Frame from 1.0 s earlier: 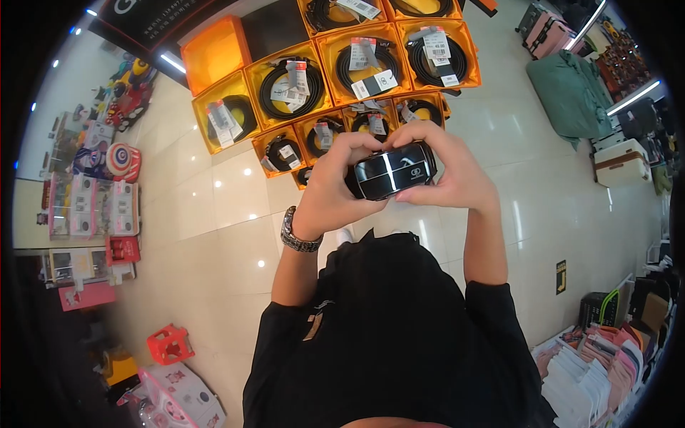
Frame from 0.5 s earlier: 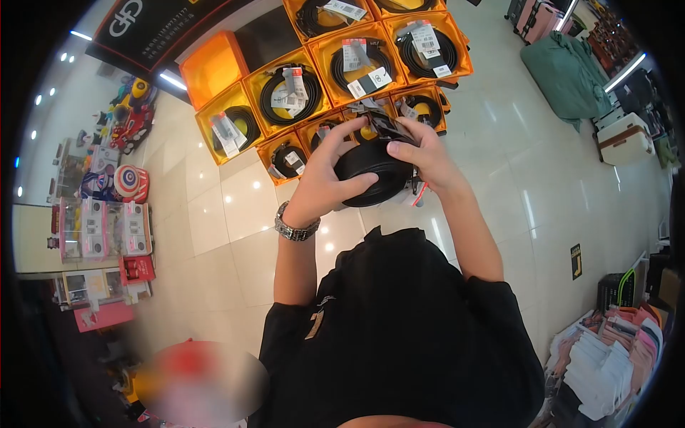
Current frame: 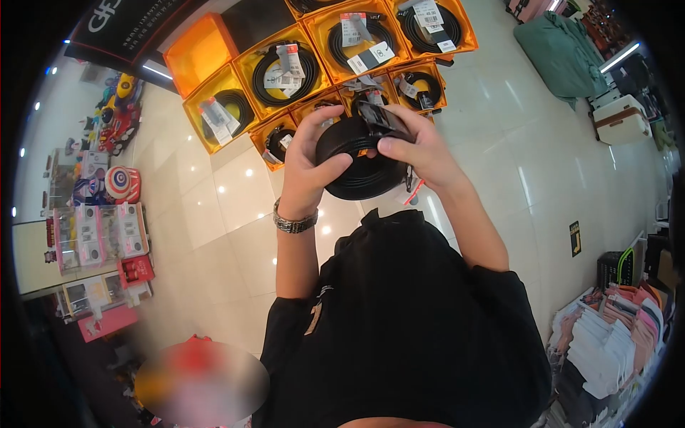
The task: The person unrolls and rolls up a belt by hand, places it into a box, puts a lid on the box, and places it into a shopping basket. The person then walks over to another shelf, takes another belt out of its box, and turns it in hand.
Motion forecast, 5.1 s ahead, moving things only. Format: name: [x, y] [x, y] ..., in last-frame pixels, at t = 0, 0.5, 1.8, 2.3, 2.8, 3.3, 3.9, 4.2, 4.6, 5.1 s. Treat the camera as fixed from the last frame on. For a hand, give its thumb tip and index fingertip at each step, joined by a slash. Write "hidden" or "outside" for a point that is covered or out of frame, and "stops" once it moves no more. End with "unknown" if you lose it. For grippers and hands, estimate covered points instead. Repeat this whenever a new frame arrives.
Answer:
coiled black belt with shiny buckle and tags: [364, 153] [339, 156] [333, 188] [349, 181] [388, 157] [365, 166] [366, 169] [359, 174] [351, 197] [344, 176]
left hand: [352, 159]/[338, 109] [321, 151]/[315, 121] [321, 182]/[320, 162] [347, 184]/[342, 151] [385, 196]/[370, 142] [350, 168]/[334, 153] [345, 211]/[322, 169] [341, 207]/[319, 173] [333, 219]/[316, 188] [305, 203]/[286, 173]
right hand: [377, 144]/[369, 119] [353, 145]/[348, 126] [347, 230]/[333, 184] [360, 219]/[357, 190] [448, 182]/[403, 160] [368, 184]/[370, 154] [378, 171]/[382, 146] [375, 177]/[373, 141] [384, 224]/[360, 186] [366, 184]/[360, 162]

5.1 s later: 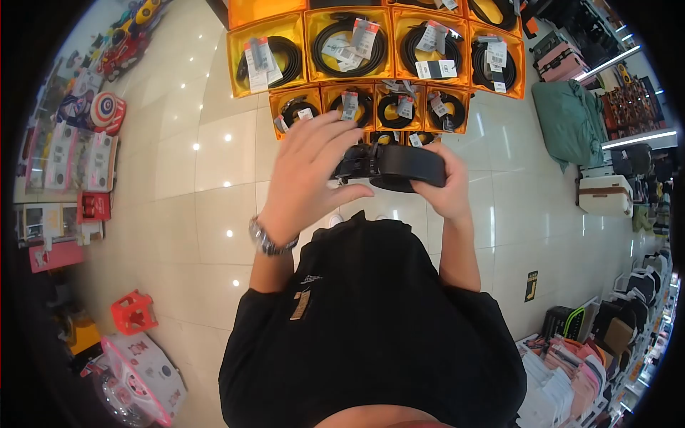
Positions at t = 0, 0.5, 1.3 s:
coiled black belt with shiny buckle and tags: [393, 167] [415, 168] [421, 177]
left hand: [360, 180]/[361, 143] [351, 190]/[338, 145] [351, 198]/[345, 178]
right hand: [411, 181]/[414, 159] [433, 179]/[437, 154] [430, 187]/[434, 159]

